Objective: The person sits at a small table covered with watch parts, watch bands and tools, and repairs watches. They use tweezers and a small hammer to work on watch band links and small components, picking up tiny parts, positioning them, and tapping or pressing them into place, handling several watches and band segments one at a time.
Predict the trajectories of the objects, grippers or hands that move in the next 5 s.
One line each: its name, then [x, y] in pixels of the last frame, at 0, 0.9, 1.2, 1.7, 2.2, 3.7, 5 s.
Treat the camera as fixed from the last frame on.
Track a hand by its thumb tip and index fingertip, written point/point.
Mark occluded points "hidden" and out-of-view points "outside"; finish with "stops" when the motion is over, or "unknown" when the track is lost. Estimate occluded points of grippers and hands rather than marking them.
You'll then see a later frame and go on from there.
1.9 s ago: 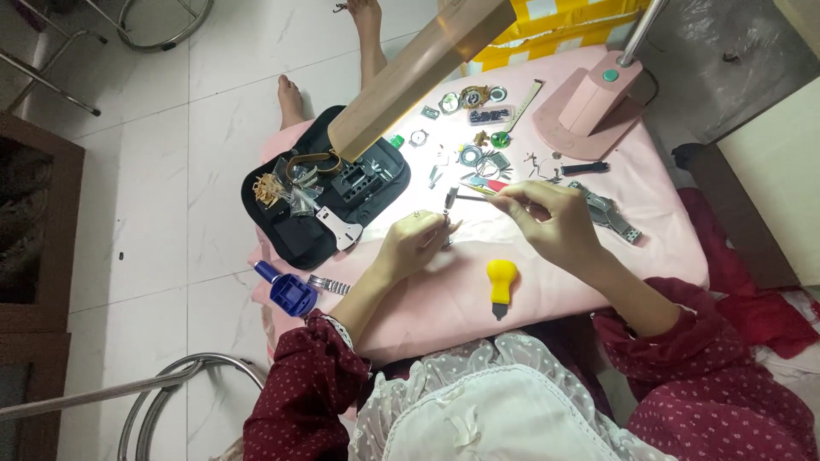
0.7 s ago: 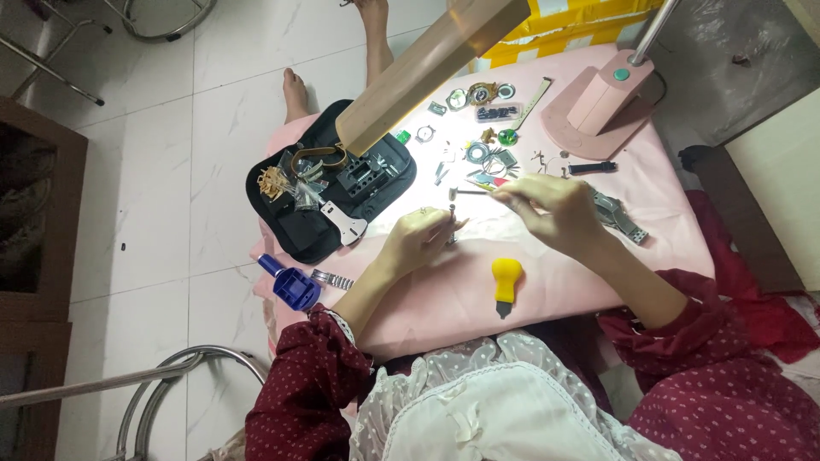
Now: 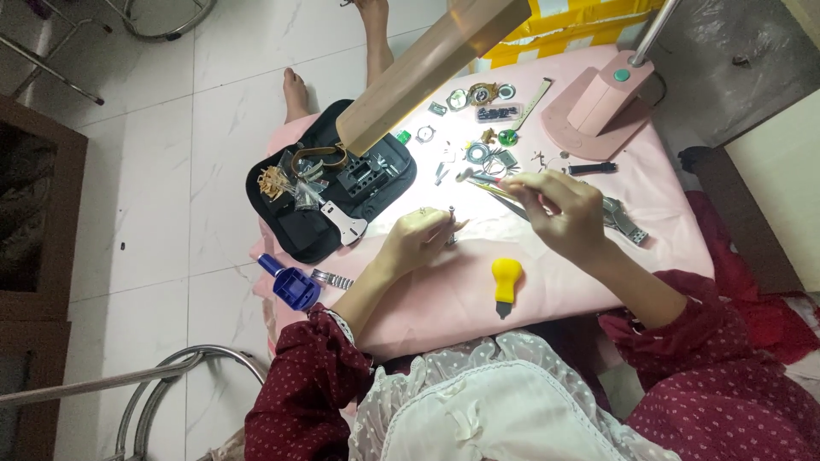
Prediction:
small metal hammer: [495, 183] [546, 133] [550, 124] [580, 118] [570, 151] [544, 155] [501, 163]
right hand: [510, 186]/[511, 181] [545, 139]/[548, 144] [549, 131]/[547, 142] [575, 134]/[561, 129] [574, 156]/[547, 162] [563, 161]/[545, 165] [522, 168]/[522, 174]

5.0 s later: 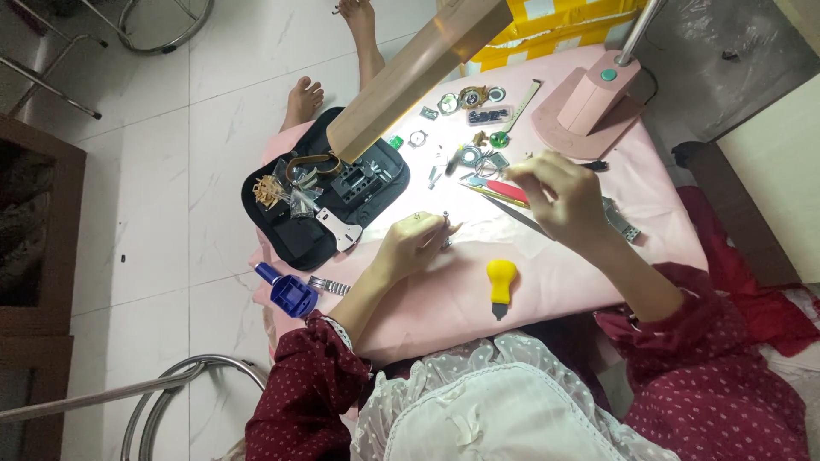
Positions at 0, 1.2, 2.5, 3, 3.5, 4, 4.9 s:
small metal hammer: [489, 166] [486, 210] [492, 192] [487, 210] [541, 130] [474, 208] [475, 213]
right hand: [510, 171]/[511, 177] [510, 211]/[505, 214] [526, 201]/[522, 199] [503, 214]/[499, 210] [556, 150]/[556, 150] [489, 207]/[490, 203] [491, 214]/[489, 210]

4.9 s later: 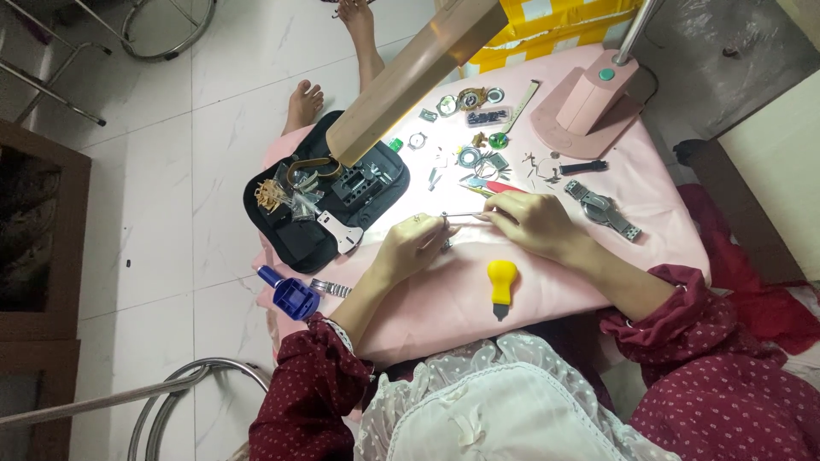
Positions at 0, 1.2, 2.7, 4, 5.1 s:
small metal hammer: [475, 214] [474, 214] [474, 214] [500, 167] [478, 205]
right hand: [491, 215]/[489, 210] [493, 215]/[489, 210] [491, 214]/[490, 209] [508, 173]/[510, 186] [497, 207]/[495, 208]

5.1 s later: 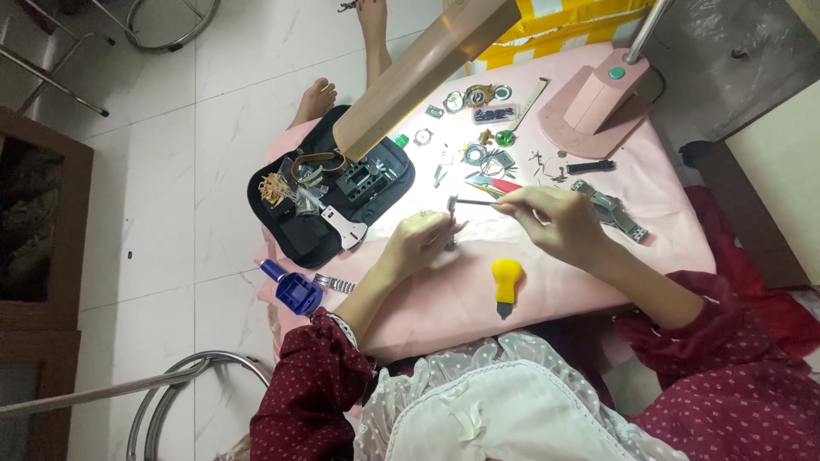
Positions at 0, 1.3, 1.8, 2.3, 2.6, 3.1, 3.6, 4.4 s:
small metal hammer: [484, 202] [498, 193] [492, 199] [499, 194] [492, 222] [490, 230] stops
thin metal pin punch: [452, 218] [453, 216] [453, 216] [450, 214] [448, 211] [456, 220] [464, 217] [468, 211]
left hand: [457, 227]/[452, 229] [457, 229]/[453, 229] [457, 229]/[454, 229] [457, 226]/[453, 227] [455, 226]/[451, 224] [457, 237]/[452, 226] [441, 251]/[440, 229] [442, 248]/[435, 236]
right hand: [503, 204]/[501, 205] [517, 204]/[513, 197] [515, 212]/[508, 214] [516, 204]/[513, 201] [501, 225]/[503, 220] [454, 211]/[451, 208] [464, 206]/[466, 204] [469, 195]/[479, 196]

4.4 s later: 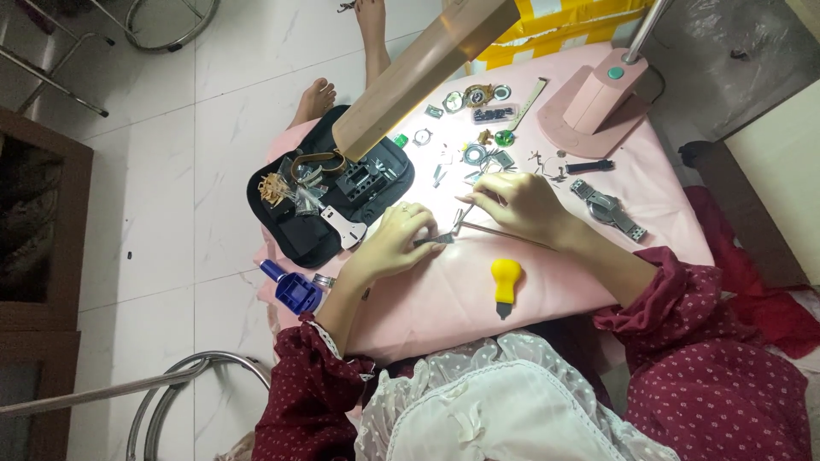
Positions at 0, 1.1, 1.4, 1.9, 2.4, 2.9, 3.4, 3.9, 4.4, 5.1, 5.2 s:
short metal watch band segment: [437, 239] [415, 211] [414, 209] [420, 213] [415, 213] [436, 218] stops
left hand: [441, 248]/[434, 237] [415, 219]/[416, 205] [414, 218]/[414, 204] [426, 216]/[426, 207] [426, 221]/[423, 205] [438, 226]/[441, 210] [440, 223]/[438, 212] [445, 220]/[440, 211] [443, 217]/[438, 213] [450, 221]/[437, 218] [451, 218]/[437, 218]
right hand: [468, 196]/[478, 196] [475, 180]/[488, 186] [473, 183]/[489, 190] [474, 182]/[487, 186] [469, 188]/[474, 188] [463, 195]/[465, 194] [465, 195]/[465, 202] [465, 191]/[464, 195] stops

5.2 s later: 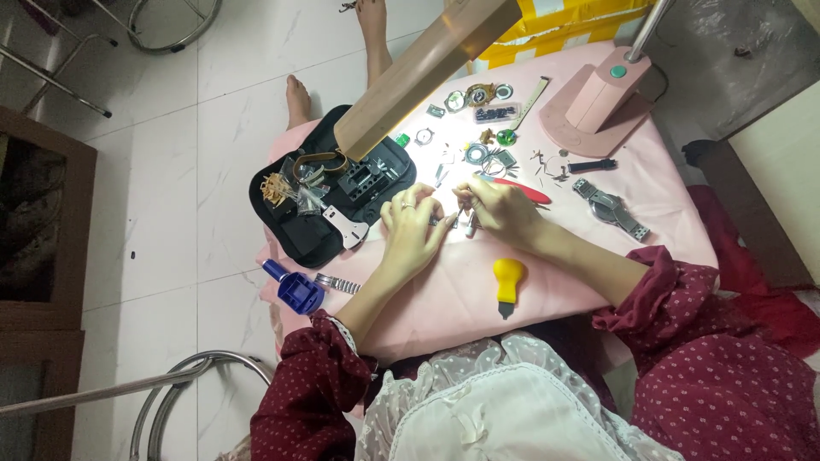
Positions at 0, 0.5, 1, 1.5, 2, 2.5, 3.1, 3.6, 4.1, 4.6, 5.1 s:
right hand: [460, 194]/[462, 196] [459, 196]/[463, 195] [455, 190]/[455, 202] [453, 174]/[455, 192] [438, 197]/[437, 192] [451, 171]/[456, 190] [450, 186]/[460, 190] [437, 199]/[440, 186] stops

